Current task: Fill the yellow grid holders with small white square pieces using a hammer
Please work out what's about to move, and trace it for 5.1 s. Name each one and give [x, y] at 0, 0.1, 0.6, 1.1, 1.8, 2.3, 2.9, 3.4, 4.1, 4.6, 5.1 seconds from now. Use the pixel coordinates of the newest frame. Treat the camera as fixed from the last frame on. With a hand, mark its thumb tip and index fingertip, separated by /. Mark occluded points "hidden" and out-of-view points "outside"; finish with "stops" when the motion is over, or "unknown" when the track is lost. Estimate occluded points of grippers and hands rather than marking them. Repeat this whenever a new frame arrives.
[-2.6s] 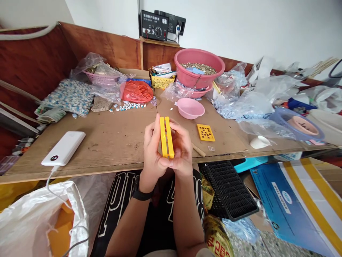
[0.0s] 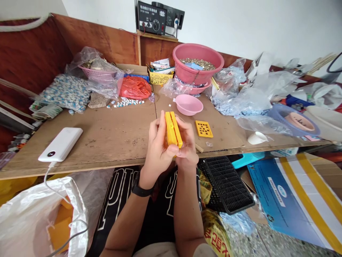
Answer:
yellow grid holder: [170, 130] [171, 130] [170, 134] [171, 134] [158, 133] [159, 131] [157, 134] [159, 134] [158, 134] [159, 133] [159, 137]
yellow backing plate: [177, 129] [178, 129] [176, 135] [173, 140] hidden hidden hidden hidden hidden hidden hidden
small wooden-handled hammer: [198, 147] [198, 147] [198, 147] [198, 147] [184, 126] [180, 142] [186, 132] [194, 138] [177, 153] [178, 144] [188, 140]
left hand: [175, 153]/[168, 112] [176, 152]/[169, 113] [184, 144]/[177, 126] [169, 138]/[168, 130] [165, 142]/[168, 138] [161, 137]/[163, 133] [157, 135]/[159, 131] [154, 136]/[152, 130] [153, 136]/[149, 136] [151, 136]/[155, 132] [151, 136]/[155, 134]
right hand: [174, 151]/[175, 121] [175, 151]/[175, 122] [181, 130]/[177, 120] [186, 129]/[180, 127] [191, 139]/[190, 146] [192, 154]/[194, 158] [194, 148]/[196, 153] [196, 157]/[197, 162] [187, 165]/[188, 169] [186, 163]/[186, 165] [190, 162]/[190, 163]

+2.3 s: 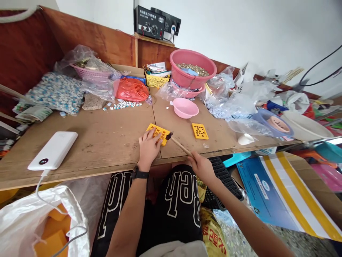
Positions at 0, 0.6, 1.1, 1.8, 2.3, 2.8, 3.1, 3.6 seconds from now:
small wooden-handled hammer: [180, 145] [186, 136] [195, 141] [179, 156] [180, 147] [190, 143] [180, 154] [170, 153]
left hand: [160, 140]/[162, 136] [157, 138]/[159, 134] [153, 140]/[151, 134] [153, 139]/[148, 139] [151, 139]/[154, 135] [151, 139]/[155, 137] [151, 139]/[150, 136] [148, 138]/[150, 134]
right hand: [191, 156]/[192, 160] [193, 150]/[195, 155] [195, 159]/[195, 163] [187, 167]/[187, 170] [186, 165]/[186, 167] [191, 164]/[190, 165] [186, 171]/[186, 173] [180, 167]/[181, 170]

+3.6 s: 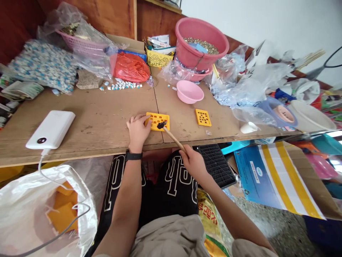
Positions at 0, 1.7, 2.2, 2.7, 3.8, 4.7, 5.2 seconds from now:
yellow grid holder: [158, 122] [160, 122] [145, 113] [157, 118] [162, 121] [154, 120] [154, 120]
small wooden-handled hammer: [173, 137] hidden [185, 102] [182, 111] hidden [185, 107] [186, 105]
left hand: [150, 121]/[152, 117] [159, 136]/[153, 114] [157, 120]/[136, 96] [154, 121]/[150, 119] [159, 130]/[156, 119] [123, 88]/[113, 82] [136, 85]/[122, 79]

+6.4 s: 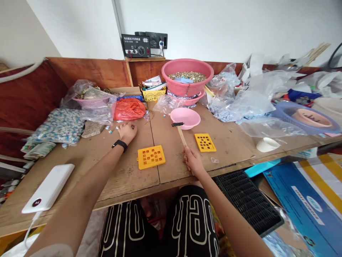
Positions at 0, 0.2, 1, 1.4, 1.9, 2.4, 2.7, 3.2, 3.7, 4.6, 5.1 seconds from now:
small wooden-handled hammer: [182, 137] [181, 137] [183, 137] [183, 136] [184, 134] [186, 136] [184, 136] [183, 137] [169, 143] [166, 158] [175, 161]
bunch of small white square pieces: [127, 127] [130, 135] [130, 141] stops
left hand: [135, 127]/[135, 128] [137, 136]/[137, 137] [125, 131]/[125, 132] [148, 124]/[149, 123] [164, 116]/[165, 116] [154, 138]/[156, 140] [148, 150]/[150, 150] [141, 158]/[140, 161] unknown
right hand: [185, 146]/[184, 153] [184, 147]/[183, 154] [186, 146]/[184, 154] [187, 146]/[184, 154] [188, 145]/[184, 154] [187, 145]/[185, 152] [187, 144]/[185, 152] [187, 146]/[185, 153] [175, 157]/[179, 161] [173, 174]/[173, 176] unknown

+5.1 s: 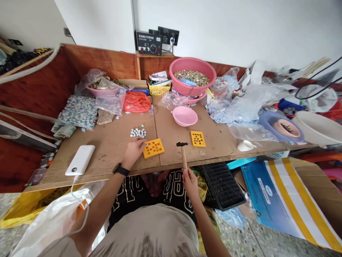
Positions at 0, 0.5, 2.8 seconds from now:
left hand: [144, 144]/[147, 144] [147, 145]/[151, 145] [150, 143]/[152, 146]

